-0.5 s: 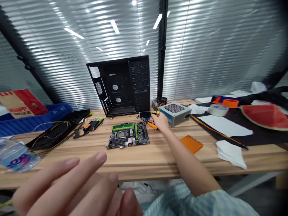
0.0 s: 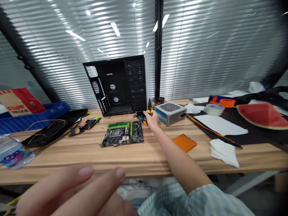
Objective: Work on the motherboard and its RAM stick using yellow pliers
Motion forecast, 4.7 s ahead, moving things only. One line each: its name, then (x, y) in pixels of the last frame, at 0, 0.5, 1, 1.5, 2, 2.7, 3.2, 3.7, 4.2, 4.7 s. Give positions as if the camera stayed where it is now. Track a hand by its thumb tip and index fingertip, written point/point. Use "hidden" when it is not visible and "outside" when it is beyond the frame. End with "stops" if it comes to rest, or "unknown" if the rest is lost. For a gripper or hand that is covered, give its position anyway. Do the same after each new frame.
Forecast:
yellow-handled pliers: (150, 109) (146, 111) (144, 114) (143, 115) (142, 115) (143, 115) (143, 116) (141, 116) (138, 118) (138, 118)
right hand: (144, 111)/(147, 112) (139, 113)/(142, 114) (137, 116)/(140, 116) (136, 118)/(140, 118) (136, 119)/(139, 119) (137, 120)/(141, 118) (137, 120)/(140, 119) (136, 121)/(139, 120) (135, 122)/(137, 121) (134, 123)/(137, 122)

